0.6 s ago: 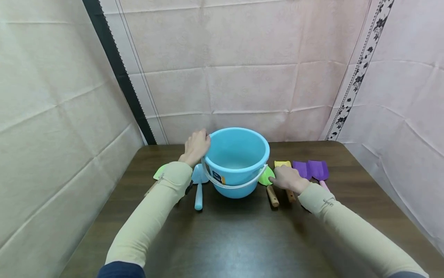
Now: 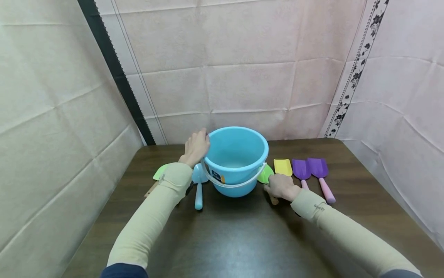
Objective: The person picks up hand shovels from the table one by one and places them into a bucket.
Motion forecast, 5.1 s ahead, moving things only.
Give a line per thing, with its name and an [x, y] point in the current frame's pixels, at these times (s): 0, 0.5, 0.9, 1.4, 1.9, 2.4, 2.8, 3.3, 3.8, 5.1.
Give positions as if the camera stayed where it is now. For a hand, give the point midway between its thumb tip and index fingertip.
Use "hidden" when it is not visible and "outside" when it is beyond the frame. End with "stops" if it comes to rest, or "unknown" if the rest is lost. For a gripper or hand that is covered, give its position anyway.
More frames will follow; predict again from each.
green shovel with wooden handle: [268, 180] [268, 179] [270, 172] [273, 165] [276, 159] [277, 153] [279, 149] [280, 141] [277, 133] [239, 145]
right hand: [268, 189] [269, 187] [271, 182] [274, 176] [278, 167] [281, 162] [282, 158] [284, 151] [282, 143] [248, 147]

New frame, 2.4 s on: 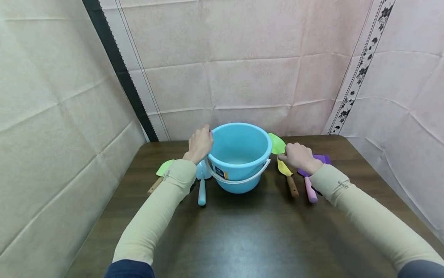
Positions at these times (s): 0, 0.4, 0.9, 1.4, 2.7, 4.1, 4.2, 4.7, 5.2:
green shovel with wooden handle: [281, 150] [283, 145] [284, 138] [281, 130] [242, 142] [240, 161] stops
right hand: [284, 159] [286, 154] [287, 148] [285, 139] [251, 143] [239, 161] stops

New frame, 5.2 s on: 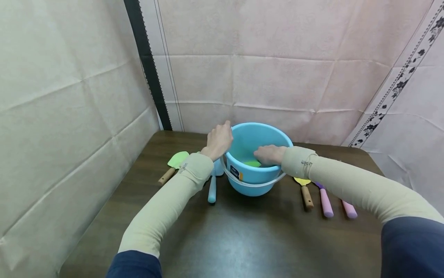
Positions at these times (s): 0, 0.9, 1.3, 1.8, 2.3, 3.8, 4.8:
yellow shovel with wooden handle: [303, 184] [303, 184] [303, 184] [303, 184] [303, 184] [304, 180] [304, 165]
right hand: [257, 162] [259, 164] [259, 162] [273, 131] [298, 143] [302, 189] [304, 174]

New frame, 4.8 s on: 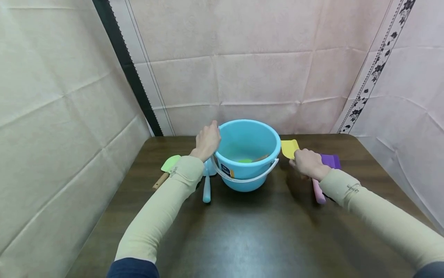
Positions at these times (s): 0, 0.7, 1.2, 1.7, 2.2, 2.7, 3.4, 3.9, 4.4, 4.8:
yellow shovel with wooden handle: [293, 156] [293, 144] [291, 135] [285, 129] [265, 127] [251, 139] [245, 151] [241, 153] [239, 155] [239, 158]
right hand: [294, 165] [295, 151] [294, 142] [289, 135] [270, 132] [256, 143] [245, 151] [242, 157] stops

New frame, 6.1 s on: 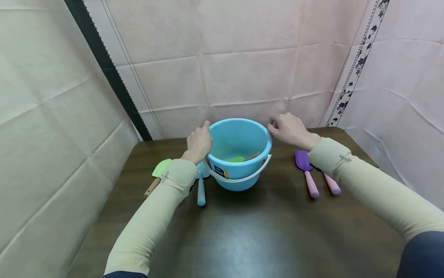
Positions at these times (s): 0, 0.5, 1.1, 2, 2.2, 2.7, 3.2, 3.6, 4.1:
purple shovel with pink handle: [305, 169] [305, 169] [305, 168] [301, 158] [301, 155] [299, 146] [297, 139] [296, 133] [290, 128]
right hand: [268, 127] [302, 164] [305, 181] [302, 167] [303, 164] [302, 155] [300, 147] [300, 140] [295, 135]

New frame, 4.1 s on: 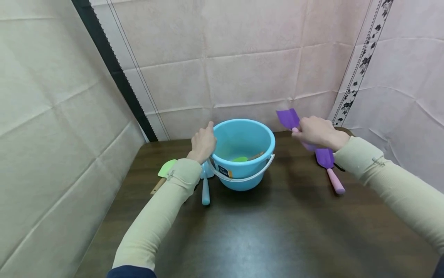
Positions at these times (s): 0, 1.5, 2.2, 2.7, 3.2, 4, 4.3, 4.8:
purple shovel with pink handle: [293, 127] [246, 142] [241, 153] [243, 156] stops
right hand: [299, 135] [253, 143] [249, 151] [249, 154] [247, 154] [247, 155] [249, 152] [256, 125]

